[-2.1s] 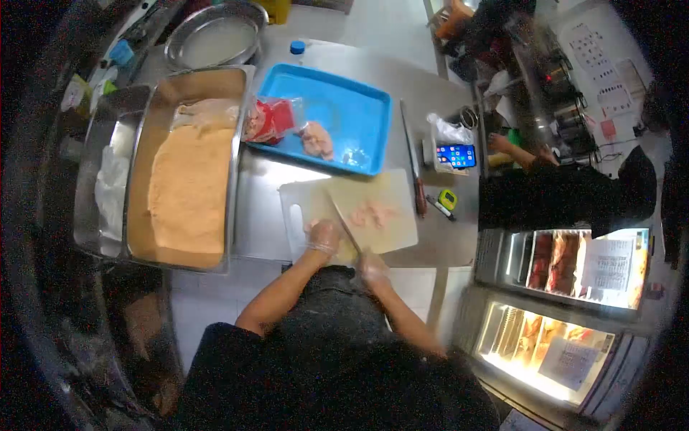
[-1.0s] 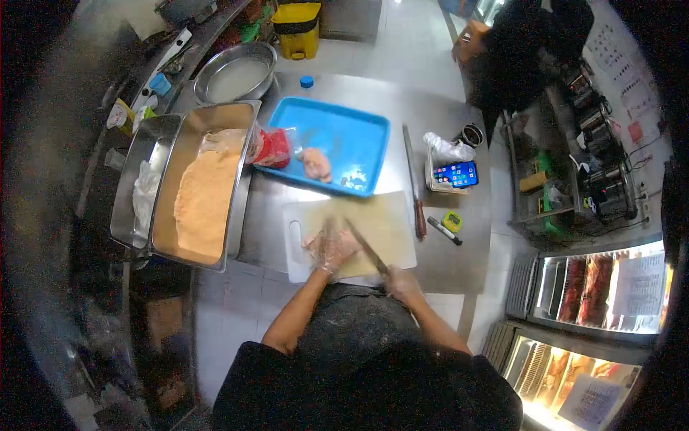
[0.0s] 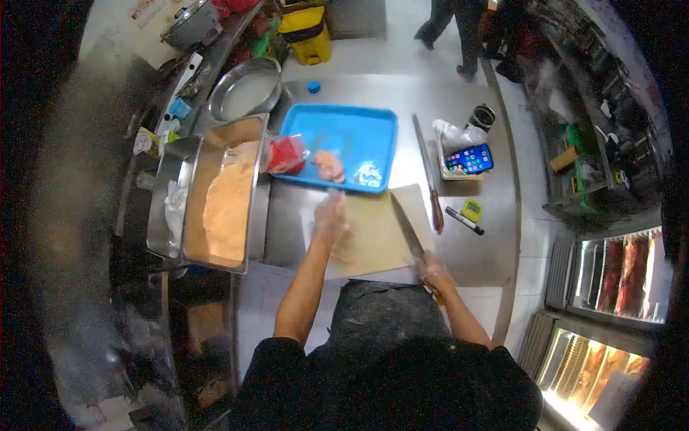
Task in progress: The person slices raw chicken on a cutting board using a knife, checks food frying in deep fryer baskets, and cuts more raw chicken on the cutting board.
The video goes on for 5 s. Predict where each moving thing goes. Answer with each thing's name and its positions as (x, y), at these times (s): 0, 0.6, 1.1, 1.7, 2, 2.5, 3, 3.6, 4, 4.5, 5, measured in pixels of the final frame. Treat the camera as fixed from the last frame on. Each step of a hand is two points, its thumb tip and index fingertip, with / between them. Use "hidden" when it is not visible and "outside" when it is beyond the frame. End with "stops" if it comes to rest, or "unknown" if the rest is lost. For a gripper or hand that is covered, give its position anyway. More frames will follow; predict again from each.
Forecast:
yellow-handled knife: (411, 237) (406, 234) (401, 233) (394, 240) (400, 239) (401, 243) (383, 295) hidden hidden hidden hidden
chopped raw chicken pieces: (335, 209) (241, 132) (242, 153) (242, 153) (242, 153) (242, 153) hidden hidden hidden hidden hidden
small raw chicken strip: (333, 248) (333, 248) (333, 248) (333, 248) (341, 255) (366, 234) (366, 234) hidden hidden hidden hidden
left hand: (339, 200)/(340, 204) (227, 124)/(241, 124) (242, 134)/(238, 155) (322, 227)/(324, 220) (336, 251)/(337, 245) (330, 237)/(332, 233) (285, 374)/(287, 369) outside outside outside outside
right hand: (415, 259)/(424, 259) (408, 262)/(415, 260) (403, 259)/(411, 260) (401, 265)/(407, 263) (405, 263)/(410, 263) (420, 268)/(424, 261) (327, 338)/(319, 329) outside outside outside outside

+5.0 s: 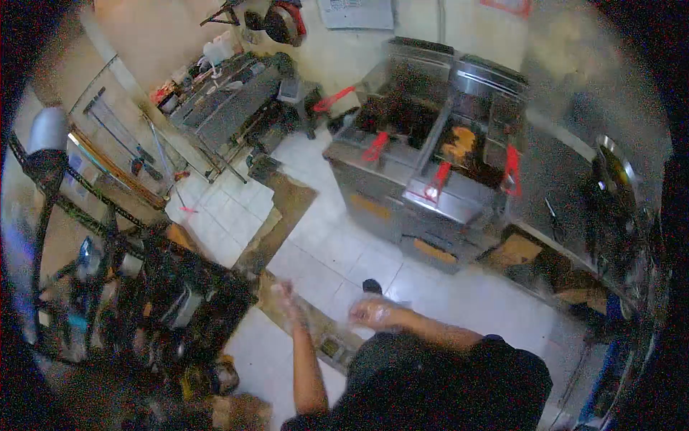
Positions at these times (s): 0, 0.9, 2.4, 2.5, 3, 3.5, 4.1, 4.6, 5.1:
red-handled fryer basket: (388, 129) (387, 119) (411, 119) (409, 117) (408, 114) (404, 110) (408, 102) (412, 83) (414, 98)
left hand: (293, 299)/(289, 292) (248, 227)/(251, 228) (271, 210)/(276, 213) (271, 209)/(275, 213) (272, 206)/(278, 208) (274, 205)/(282, 211) (277, 198)/(283, 208) (287, 194)/(292, 202) (281, 204)/(289, 211)
right hand: (353, 322)/(356, 318) (367, 135)/(366, 137) (380, 149)/(383, 151) (382, 140)/(384, 144) (384, 131)/(383, 133) (380, 120)/(377, 123) (378, 122)/(380, 123) (382, 98)/(384, 101) (401, 119)/(399, 125)

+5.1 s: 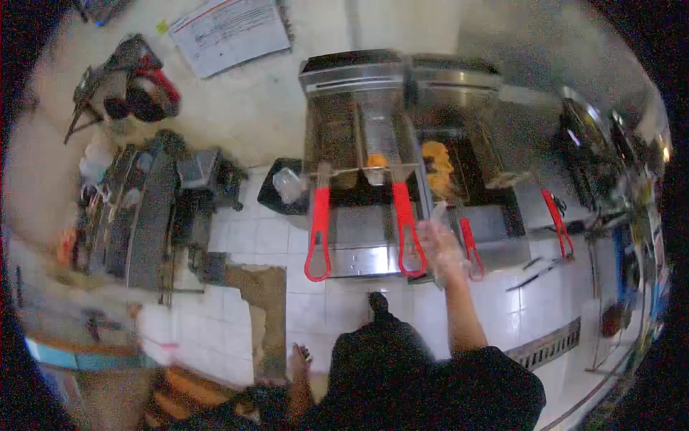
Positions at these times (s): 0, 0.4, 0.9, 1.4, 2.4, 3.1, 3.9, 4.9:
left hand: (293, 347)/(302, 344) (371, 324)/(369, 315) (531, 352)/(531, 336) (600, 351)/(601, 338) (640, 324)/(638, 324) unknown
right hand: (432, 227)/(423, 229) (437, 360)/(443, 351) (518, 395)/(518, 389) (582, 372)/(585, 364) (626, 369)/(623, 372) unknown

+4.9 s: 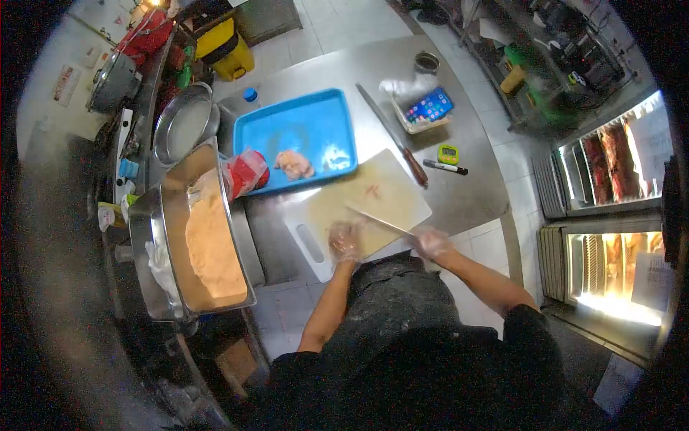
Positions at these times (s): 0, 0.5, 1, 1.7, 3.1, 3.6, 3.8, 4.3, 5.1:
yellow-handled knife: (393, 227) (369, 216) (403, 228) (405, 237) (400, 249) (394, 218) (410, 203) (399, 217) (400, 200)
small raw chicken strip: (349, 225) (352, 222) (354, 225) (355, 228) (361, 228) (368, 225) (368, 225) (357, 227) (258, 195)
left hand: (357, 225)/(350, 227) (360, 231)/(353, 227) (358, 226)/(353, 224) (354, 231)/(348, 233) (351, 237)/(347, 242) (354, 238)/(347, 239) (357, 233)/(351, 232) (362, 226)/(349, 212) (262, 195)/(261, 189)
right hand: (415, 239)/(415, 235) (384, 227)/(386, 228) (423, 240)/(421, 234) (425, 249)/(427, 248) (419, 260)/(422, 261) (412, 230)/(415, 230) (427, 223)/(429, 221) (422, 231)/(427, 228) (417, 221)/(421, 221)

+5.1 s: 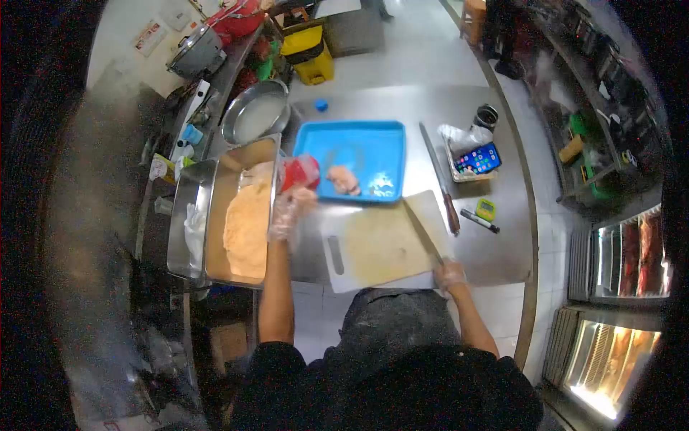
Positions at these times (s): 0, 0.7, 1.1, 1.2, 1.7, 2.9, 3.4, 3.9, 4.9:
lump of raw chicken: (343, 180) (343, 180) (343, 180) (343, 180) (343, 180) (353, 183) (351, 176) (335, 168) (356, 168)
left hand: (306, 197)/(307, 192) (293, 158)/(297, 169) (295, 165)/(288, 161) (313, 178)/(305, 172) (386, 241)/(386, 238) (360, 183)/(355, 183) (355, 171)/(353, 172) (337, 156)/(338, 163) (362, 175)/(364, 170)
right hand: (437, 264)/(442, 265) (423, 267)/(428, 267) (428, 265)/(435, 264) (429, 265)/(435, 264) (431, 265)/(440, 266) (426, 259)/(436, 266) (436, 265)/(440, 265) (428, 261)/(436, 265) (429, 264)/(438, 266)

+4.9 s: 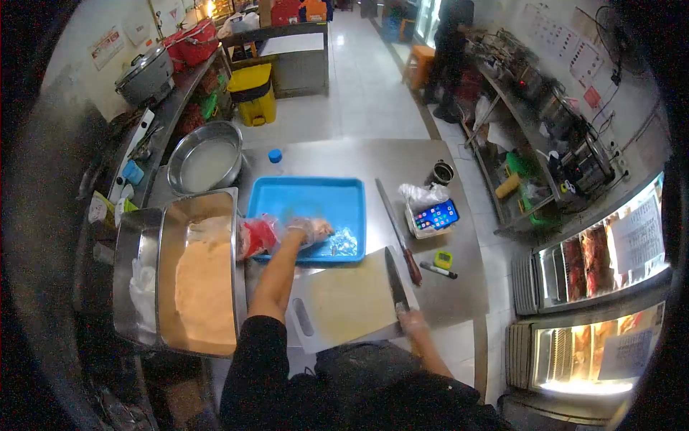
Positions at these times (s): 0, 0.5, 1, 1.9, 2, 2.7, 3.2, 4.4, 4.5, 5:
yellow-handled knife: (398, 291) (398, 289) (397, 288) (399, 289) (398, 288) (400, 291) (400, 293) (404, 314) (405, 312) (396, 297)
long raw chicken strip: hidden hidden hidden hidden hidden (298, 197) (350, 238) (348, 307) (354, 306) (361, 308)
left hand: (328, 238)/(328, 231) (331, 230)/(327, 227) (330, 230)/(326, 225) (327, 236)/(324, 230) (321, 232)/(314, 224) (295, 191)/(301, 189) (352, 245)/(357, 249) (327, 312)/(321, 313) (341, 309)/(333, 308) (384, 311)/(383, 305)
right hand: (397, 316)/(405, 316) (398, 311)/(407, 310) (399, 311)/(408, 312) (398, 311)/(406, 315) (398, 311)/(406, 315) (402, 313)/(408, 313) (405, 313)/(409, 315) (420, 334)/(420, 336) (418, 333)/(419, 334) (403, 321)/(405, 318)

